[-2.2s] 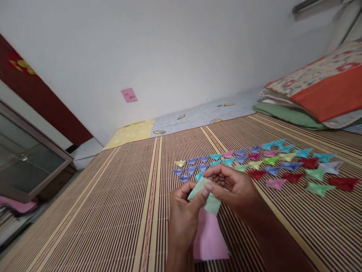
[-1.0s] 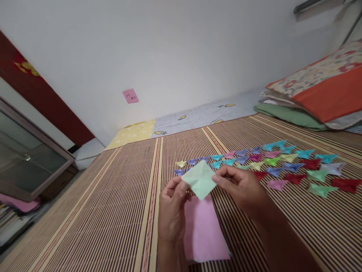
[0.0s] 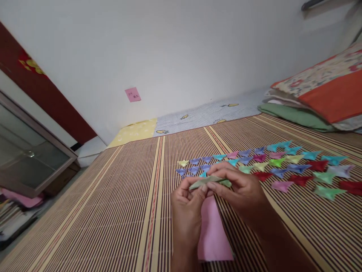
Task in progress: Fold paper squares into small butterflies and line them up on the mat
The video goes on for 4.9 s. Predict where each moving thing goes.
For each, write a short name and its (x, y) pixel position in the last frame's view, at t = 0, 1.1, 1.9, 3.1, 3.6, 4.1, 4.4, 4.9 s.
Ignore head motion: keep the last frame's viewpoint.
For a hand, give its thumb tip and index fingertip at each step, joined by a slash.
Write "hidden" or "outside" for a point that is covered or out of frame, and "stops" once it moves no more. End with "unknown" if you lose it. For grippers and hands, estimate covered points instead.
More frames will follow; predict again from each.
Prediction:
left hand: (211, 183)/(205, 181) (205, 184)/(199, 191) (208, 187)/(207, 188) (209, 181)/(211, 190) (203, 181)/(200, 175) (206, 181)/(209, 186) (208, 183)/(208, 196) (205, 181)/(204, 195)
right hand: (210, 182)/(209, 187) (213, 179)/(220, 188) (209, 180)/(210, 189) (210, 178)/(207, 171) (213, 176)/(213, 178) (213, 176)/(214, 182) (212, 176)/(212, 182) (210, 177)/(213, 185)

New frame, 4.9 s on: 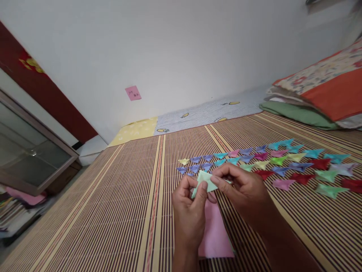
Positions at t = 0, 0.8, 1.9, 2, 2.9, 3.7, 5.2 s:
light green paper square: (206, 182) (208, 186) (210, 190) (210, 187) (210, 192) (197, 182) (208, 182)
left hand: (206, 179)/(205, 193) (211, 181)/(201, 188) (221, 193)/(206, 180) (223, 194)/(210, 192) (218, 191)/(211, 200) (198, 178)/(196, 175) (198, 175)/(202, 177)
right hand: (211, 175)/(214, 183) (210, 176)/(211, 185) (211, 179)/(214, 188) (213, 176)/(216, 184) (208, 182)/(213, 189) (209, 174)/(209, 175) (211, 181)/(214, 187)

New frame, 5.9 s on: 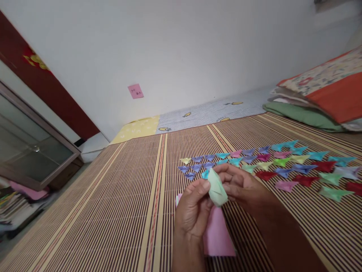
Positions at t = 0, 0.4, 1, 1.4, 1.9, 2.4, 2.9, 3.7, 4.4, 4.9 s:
light green paper square: (217, 187) (217, 188) (215, 187) (212, 193) (212, 187) (210, 193) (206, 183) (204, 178) (203, 182) (213, 192)
left hand: (211, 181)/(210, 188) (212, 184)/(209, 181) (210, 182)/(208, 178) (206, 176)/(205, 179) (215, 185)/(213, 181) (205, 174)/(207, 179) (201, 173)/(194, 174) (201, 175)/(199, 174) (201, 174)/(205, 181) (213, 183)/(213, 194)
right hand: (220, 185)/(213, 174) (221, 183)/(211, 169) (222, 182)/(214, 172) (218, 190)/(208, 179) (218, 182)/(212, 173) (212, 186)/(208, 180) (212, 176)/(210, 172) (206, 172)/(207, 170) (205, 173)/(206, 177) (205, 174)/(210, 185)

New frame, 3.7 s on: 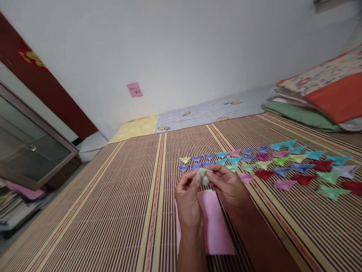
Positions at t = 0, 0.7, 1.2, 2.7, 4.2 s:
light green paper square: (204, 177) (202, 181) (212, 191) (203, 182) (199, 186)
left hand: (201, 174)/(198, 173) (201, 173)/(204, 180) (213, 182)/(212, 193) (197, 182)/(204, 176) (198, 178)/(196, 180)
right hand: (206, 171)/(207, 169) (204, 173)/(206, 176) (205, 173)/(210, 184) (207, 174)/(213, 184) (205, 182)/(210, 188)

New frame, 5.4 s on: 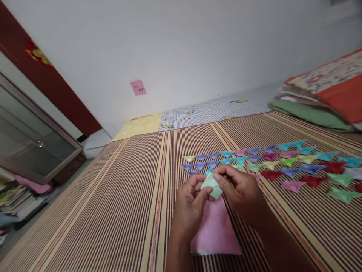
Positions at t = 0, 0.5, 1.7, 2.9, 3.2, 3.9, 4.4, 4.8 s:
light green paper square: (212, 186) (210, 189) (209, 180) (201, 176) (200, 174) (199, 177) (202, 178) (199, 181)
left hand: (215, 184)/(216, 184) (212, 180)/(213, 189) (212, 181)/(208, 185) (208, 187)/(205, 179) (202, 180)/(204, 183) (202, 176)/(194, 182) (197, 174)/(200, 181) (204, 177)/(203, 184)
right hand: (214, 174)/(214, 181) (210, 177)/(210, 185) (212, 178)/(215, 184) (212, 179)/(209, 178) (208, 180)/(208, 183) (207, 178)/(211, 185) (207, 180)/(206, 178) (206, 180)/(210, 194)

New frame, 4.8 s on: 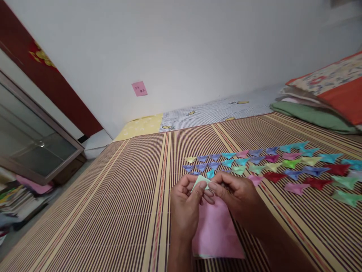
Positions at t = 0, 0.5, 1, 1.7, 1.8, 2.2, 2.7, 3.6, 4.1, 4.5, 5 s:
light green paper square: (202, 183) (203, 182) (204, 180) (207, 180) (207, 180) (213, 179) (210, 175) (206, 179) stops
left hand: (206, 178)/(206, 186) (209, 177)/(209, 188) (206, 178)/(210, 187) (207, 177)/(206, 179) (205, 176)/(206, 182) (205, 178)/(200, 179) (208, 181)/(208, 173) (205, 180)/(203, 175) (212, 180)/(210, 178) (208, 178)/(206, 185) (207, 177)/(200, 184)
right hand: (209, 182)/(213, 196) (209, 180)/(214, 194) (212, 179)/(218, 193) (210, 185)/(211, 186) (212, 185)/(213, 188) (218, 179)/(215, 184) (216, 178)/(215, 184) (216, 181)/(208, 180) (216, 178)/(213, 183) (214, 175)/(216, 183) (212, 177)/(215, 181)

